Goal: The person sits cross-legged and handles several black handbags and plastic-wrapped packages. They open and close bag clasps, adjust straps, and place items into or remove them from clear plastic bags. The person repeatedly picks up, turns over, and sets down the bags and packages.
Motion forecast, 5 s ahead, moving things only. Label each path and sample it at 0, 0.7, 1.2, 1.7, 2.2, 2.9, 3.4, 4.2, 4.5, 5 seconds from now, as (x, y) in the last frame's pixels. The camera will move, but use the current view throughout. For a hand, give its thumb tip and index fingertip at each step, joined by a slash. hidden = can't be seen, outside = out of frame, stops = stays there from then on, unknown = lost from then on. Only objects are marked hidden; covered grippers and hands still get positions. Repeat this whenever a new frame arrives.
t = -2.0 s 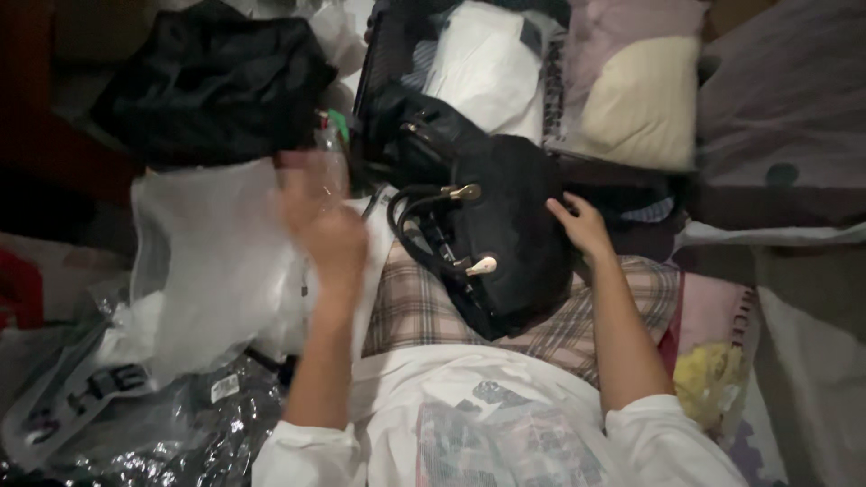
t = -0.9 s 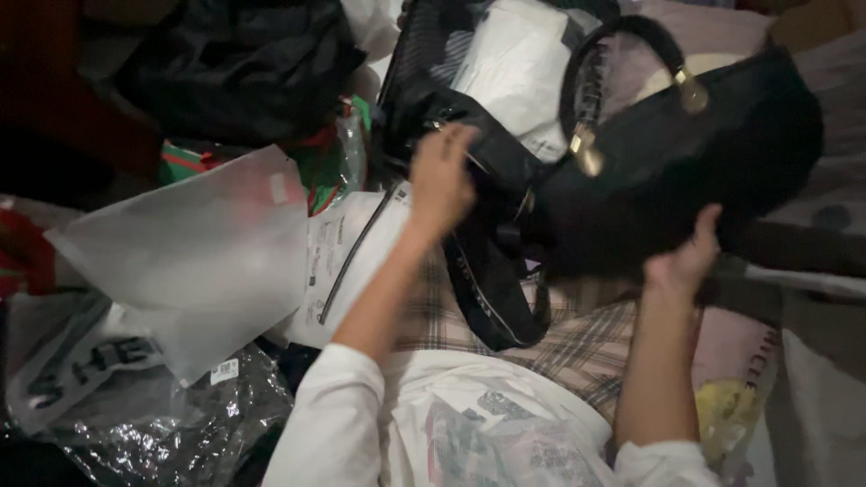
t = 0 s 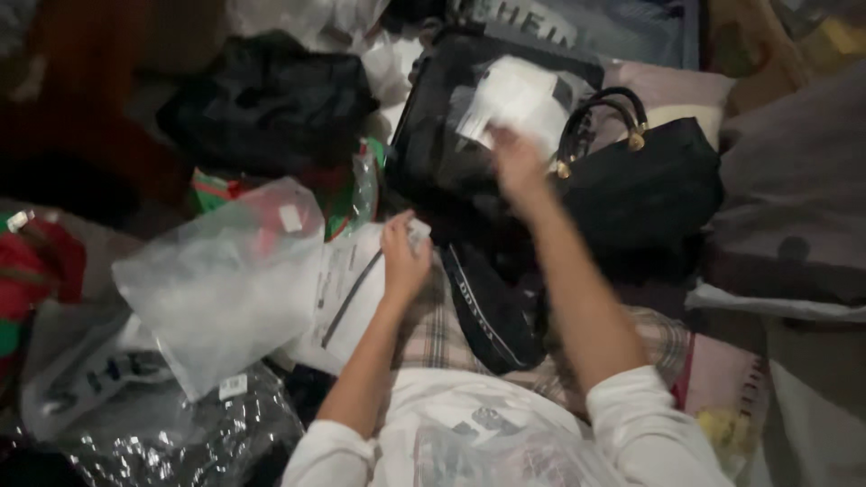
black leather handbag with front zipper: (460, 183) (599, 209) (590, 215) (606, 209) (628, 178) (525, 246) (517, 246) (576, 242) stops
left hand: (431, 239)/(416, 211) (499, 198)/(496, 170) (662, 312)/(687, 291) (479, 210)/(472, 202) (485, 209)/(481, 201) (464, 214)/(432, 184) (437, 232)/(433, 219) (524, 256)/(524, 233) (558, 248)/(542, 219) (517, 250)/(526, 220)
right hand: (493, 136)/(487, 139) outside (789, 261)/(784, 280) (852, 237)/(851, 250) outside (601, 283)/(613, 280) (561, 264)/(560, 259) (597, 223)/(595, 203) (563, 246)/(561, 218) (571, 248)/(613, 209)

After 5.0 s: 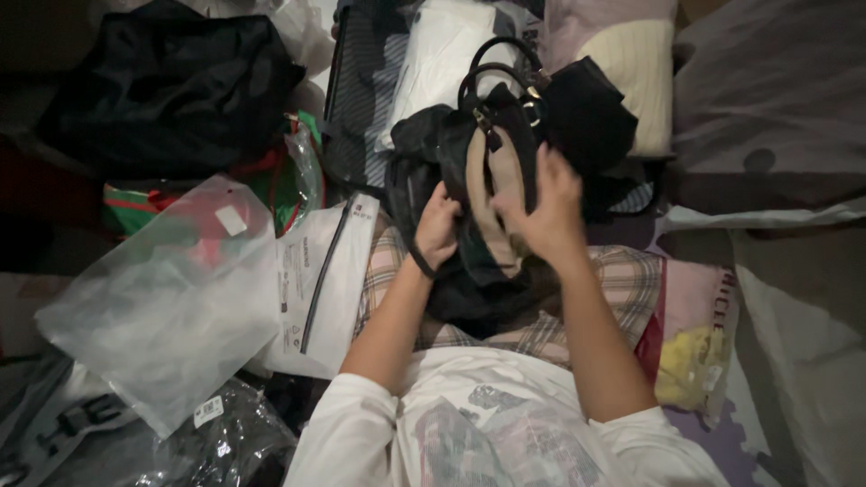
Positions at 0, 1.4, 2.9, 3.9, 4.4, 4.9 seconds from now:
black leather handbag with front zipper: (480, 203) (465, 227) (378, 217) (447, 167) (452, 214) (452, 214)
black fabric tote with colorful logo: (169, 92) (169, 92) (169, 92) (169, 92) (149, 85) (235, 181)
left hand: (461, 208)/(465, 174) (338, 219)/(337, 203) (265, 87)/(262, 120) (256, 122)/(242, 104) (226, 90)/(232, 63) outside
right hand: (509, 197)/(544, 147) (532, 191)/(532, 164) (483, 220)/(500, 226) (533, 139)/(532, 142) (462, 146)/(485, 82) (402, 138)/(385, 148)

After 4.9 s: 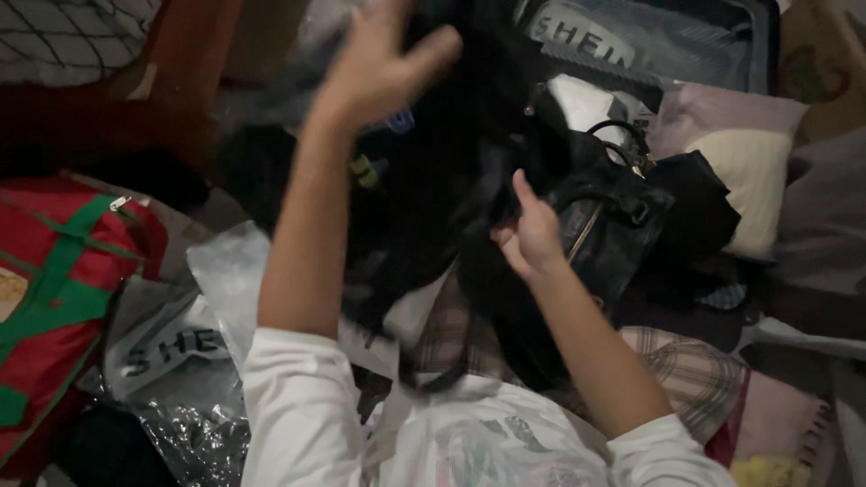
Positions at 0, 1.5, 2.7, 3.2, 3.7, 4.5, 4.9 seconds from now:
black leather handbag with front zipper: (582, 250) (586, 240) (487, 226) (515, 229) (535, 235) (541, 257) (487, 234)
black fabric tote with colorful logo: (399, 176) (456, 176) (362, 226) (401, 216) stops
left hand: (459, 41)/outside (428, 176)/(429, 142) (405, 208)/(402, 175) (459, 201)/(445, 185) (537, 259)/(533, 223) (505, 240)/(508, 222) (387, 166)/(394, 136)
right hand: (522, 183)/(503, 189) (616, 268)/(615, 267) (520, 246)/(523, 227) (542, 241)/(542, 227) (555, 236)/(550, 226) (557, 262)/(563, 246) (515, 253)/(512, 230)

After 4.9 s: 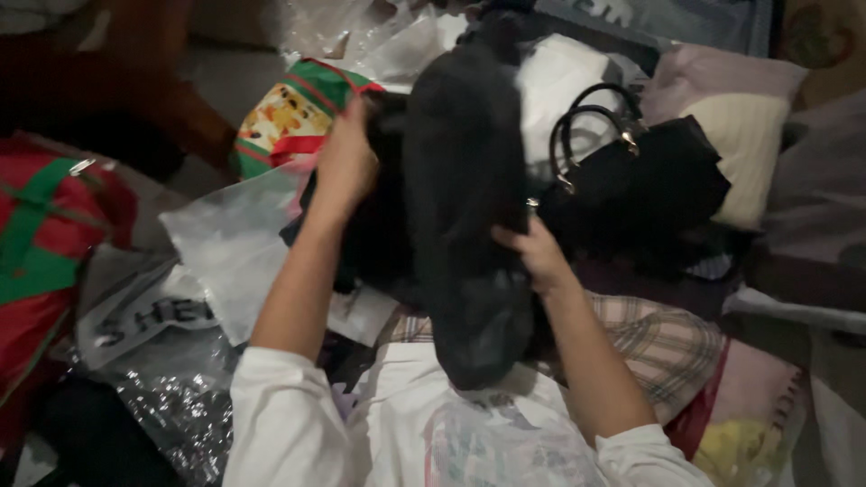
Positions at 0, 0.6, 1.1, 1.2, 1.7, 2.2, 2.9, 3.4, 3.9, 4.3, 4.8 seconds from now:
black handbag with gold handle fittings: (639, 187) (639, 187) (639, 187) (639, 187) (639, 187) (639, 187) (590, 212) (603, 220) (515, 232) (468, 219) hidden
black leather handbag with front zipper: (467, 216) (436, 231) (487, 225) (501, 258) (502, 294) (512, 278) (512, 278) hidden hidden hidden hidden
black fabric tote with colorful logo: (365, 203) (295, 158) (349, 201) (336, 220) (399, 225) (453, 225) (439, 222) (359, 246) (379, 247) (373, 223) (374, 223)
left hand: (357, 145)/(362, 111) (365, 198)/(388, 150) (366, 181)/(402, 115) (420, 185)/(458, 123) (483, 224)/(510, 180) (432, 189)/(446, 152) (364, 166)/(368, 107) (356, 139)/(328, 74) (477, 187)/(484, 132) (397, 186)/(397, 136) (401, 213)/(407, 176)
right hand: (498, 234)/(495, 208) (451, 172)/(438, 168) (429, 180)/(432, 162) (413, 197)/(414, 181) (393, 269)/(392, 259) (618, 198)/(654, 172) (599, 213)/(625, 168) (718, 252)/(733, 225) (536, 219)/(511, 203) (393, 305)/(394, 305) (375, 295)/(362, 285)

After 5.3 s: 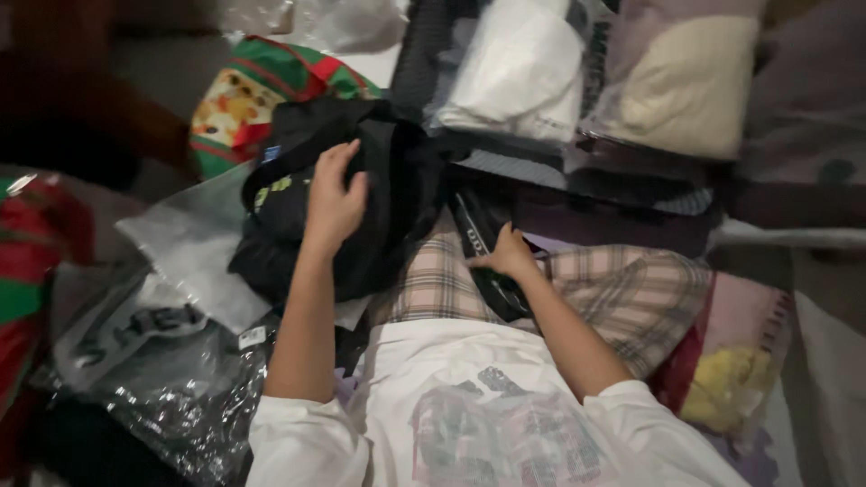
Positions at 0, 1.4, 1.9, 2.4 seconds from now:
black fabric tote with colorful logo: (338, 200) (302, 203) (292, 200) (321, 199)
left hand: (369, 173)/(360, 139) (359, 181)/(358, 172) (333, 185)/(329, 157) (425, 223)/(383, 211)
right hand: (469, 265)/(512, 223) (316, 210)/(310, 183) (355, 217)/(348, 206) (458, 164)/(451, 153)

